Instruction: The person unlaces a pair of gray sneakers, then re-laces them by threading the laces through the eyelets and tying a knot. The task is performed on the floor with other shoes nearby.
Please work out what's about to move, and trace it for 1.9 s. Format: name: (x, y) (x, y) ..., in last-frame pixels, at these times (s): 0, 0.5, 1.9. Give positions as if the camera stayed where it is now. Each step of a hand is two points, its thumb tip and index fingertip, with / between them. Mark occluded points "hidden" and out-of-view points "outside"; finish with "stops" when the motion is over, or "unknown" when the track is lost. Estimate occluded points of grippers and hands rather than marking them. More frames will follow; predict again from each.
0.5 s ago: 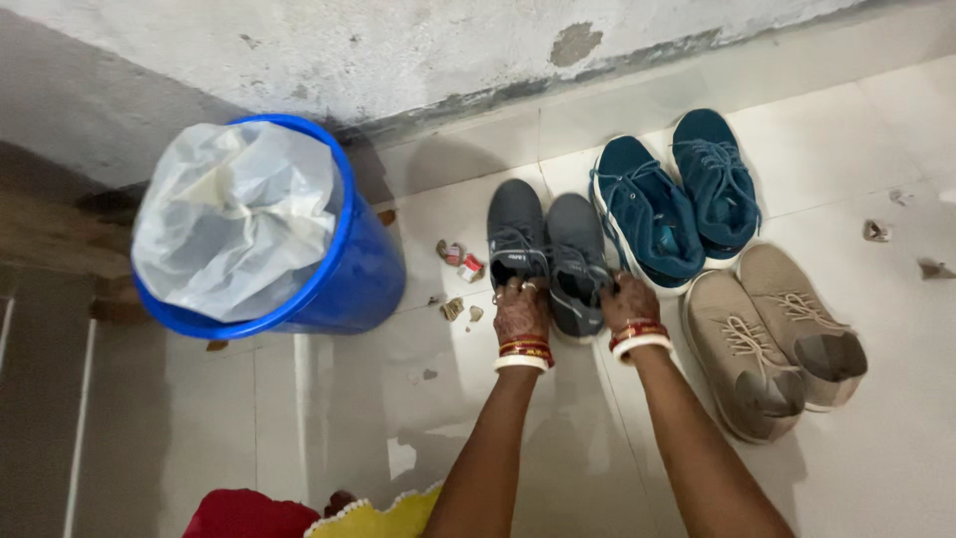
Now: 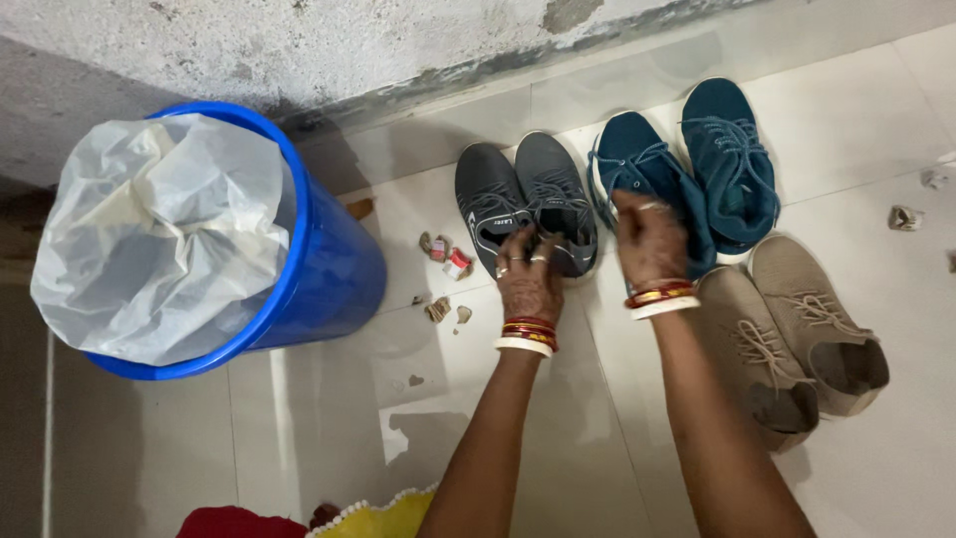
gray sneaker: (557, 203) (558, 204) (539, 267)
teal sneaker: (645, 190) (639, 206) (597, 345)
teal sneaker: (729, 164) (720, 168) (676, 330)
beige sneaker: (756, 360) hidden (736, 441)
left hand: (556, 268)/(560, 240) (564, 281)/(562, 253) (615, 450)/(583, 402)
right hand: (628, 214)/(623, 197) (675, 251)/(715, 201) (737, 418)/(741, 393)

